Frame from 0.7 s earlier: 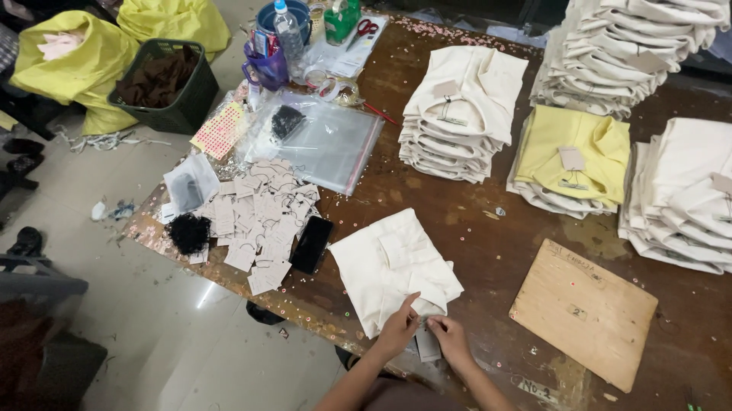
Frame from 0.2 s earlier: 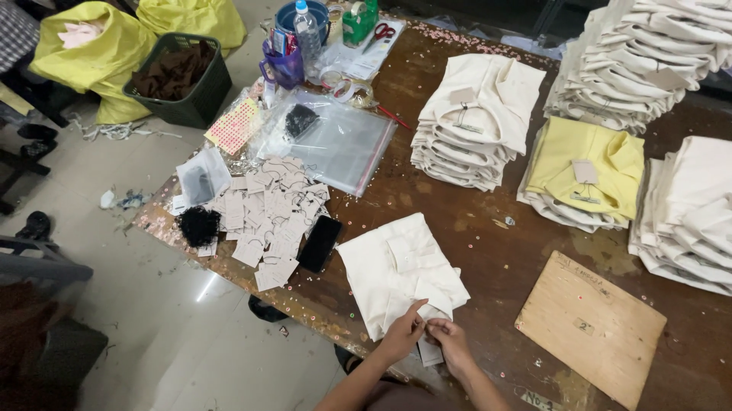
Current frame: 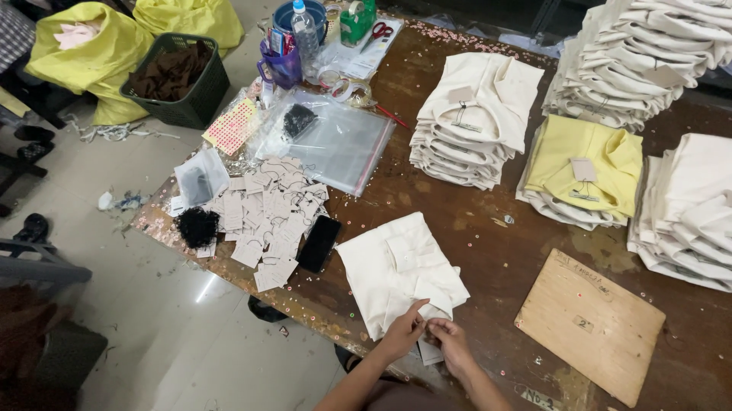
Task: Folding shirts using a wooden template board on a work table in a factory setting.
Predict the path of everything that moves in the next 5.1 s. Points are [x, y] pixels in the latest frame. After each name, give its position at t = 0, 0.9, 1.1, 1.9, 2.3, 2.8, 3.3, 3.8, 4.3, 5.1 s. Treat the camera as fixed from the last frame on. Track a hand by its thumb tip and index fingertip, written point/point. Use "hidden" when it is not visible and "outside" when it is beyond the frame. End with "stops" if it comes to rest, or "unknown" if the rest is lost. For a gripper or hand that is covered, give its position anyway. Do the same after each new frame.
folded white shirt with hang tag: [403, 275] [404, 275] [403, 268] [400, 234] [493, 62] [474, 80] hidden hidden hidden hidden
left hand: [425, 324]/[430, 300] [407, 332]/[408, 311] [400, 323]/[402, 305] [395, 246]/[374, 231] [462, 67]/[439, 53] [402, 182]/[397, 181] outside outside outside outside
right hand: [429, 326]/[427, 323] [422, 349]/[427, 336] [430, 318]/[430, 322] [415, 232]/[421, 227] [530, 57]/[541, 59] [487, 218]/[494, 215] outside outside outside outside

